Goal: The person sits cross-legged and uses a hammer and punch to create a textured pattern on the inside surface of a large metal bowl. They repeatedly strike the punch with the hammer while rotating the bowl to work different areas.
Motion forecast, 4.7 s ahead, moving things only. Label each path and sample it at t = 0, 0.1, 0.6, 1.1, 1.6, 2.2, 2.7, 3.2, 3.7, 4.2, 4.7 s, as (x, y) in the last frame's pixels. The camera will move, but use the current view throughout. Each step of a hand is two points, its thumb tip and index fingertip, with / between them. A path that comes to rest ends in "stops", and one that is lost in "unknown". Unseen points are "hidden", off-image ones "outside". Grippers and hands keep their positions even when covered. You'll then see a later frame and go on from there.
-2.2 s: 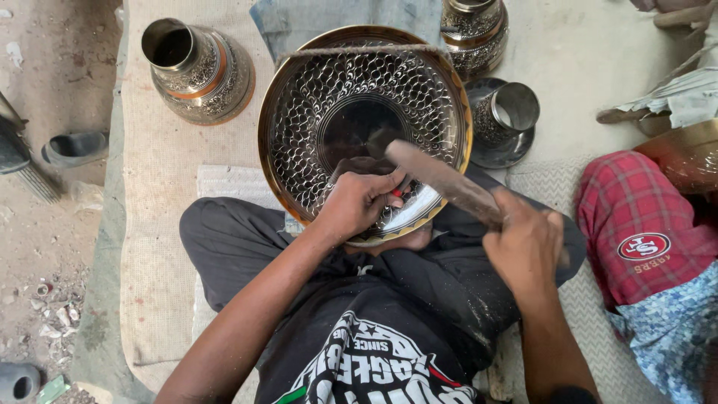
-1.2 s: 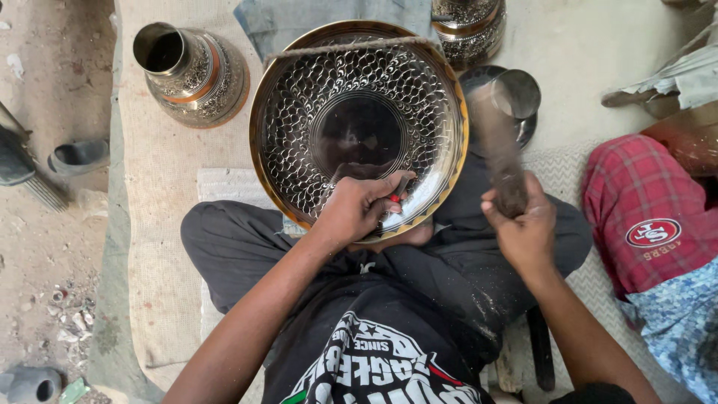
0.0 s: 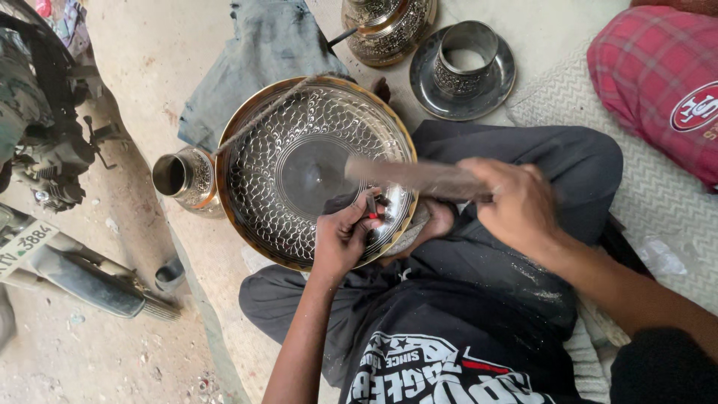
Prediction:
large patterned metal bowl: (317, 173) (317, 173) (317, 173) (317, 173) (317, 173) (317, 173) (317, 173) (317, 173) (314, 171) (299, 173) (299, 173)
wooden stick mallet: (440, 181) (450, 178) (457, 181) (461, 178) (450, 179) (448, 156) (460, 195) (468, 170) (399, 137) (466, 82) (460, 131)
small metal punch with red band: (372, 210) (372, 211) (372, 208) (374, 212) (376, 213) (374, 214) (374, 214) (372, 210) (349, 194) (384, 182) (384, 189)
left hand: (377, 221)/(377, 189) (372, 217)/(376, 188) (371, 217)/(370, 186) (379, 225)/(377, 187) (378, 223)/(378, 190) (375, 227)/(379, 202) (372, 217)/(380, 208) (373, 222)/(377, 197) (364, 208)/(342, 170) (390, 197)/(377, 150) (389, 204)/(386, 171)
right hand: (467, 195)/(460, 163) (474, 200)/(459, 169) (481, 187)/(466, 159) (499, 197)/(479, 164) (478, 198)/(466, 167) (477, 204)/(463, 178) (479, 203)/(468, 169) (479, 191)/(478, 165) (411, 185)/(422, 157) (440, 143)/(456, 105) (482, 159)/(477, 119)

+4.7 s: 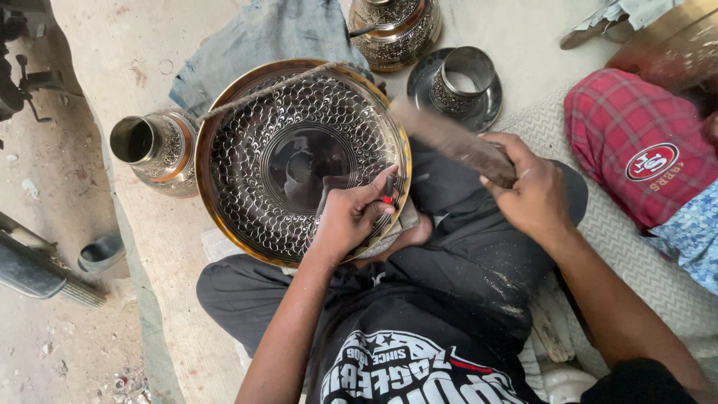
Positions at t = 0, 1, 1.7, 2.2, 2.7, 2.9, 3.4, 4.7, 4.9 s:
wooden stick mallet: (469, 149) (478, 191) (477, 175) (400, 143) (475, 144) (486, 176) (434, 150) (423, 166) (424, 165)
small metal punch with red band: (388, 193) (387, 198) (389, 194) (287, 181) (325, 170) (337, 166) (354, 190) stops
left hand: (390, 210)/(394, 176) (387, 204)/(392, 185) (392, 208)/(394, 189) (306, 191)/(274, 157) (342, 184)/(318, 144) (354, 183)/(329, 141) (350, 201)/(356, 166) (345, 205)/(356, 173) (344, 202)/(357, 174)
right hand: (485, 179)/(487, 141) (495, 200)/(493, 166) (490, 200)/(490, 167) (407, 188)/(414, 171) (452, 175)/(463, 159) (458, 202)/(474, 189) (465, 179)/(467, 149) (457, 189)/(451, 152) (455, 189)/(453, 151)

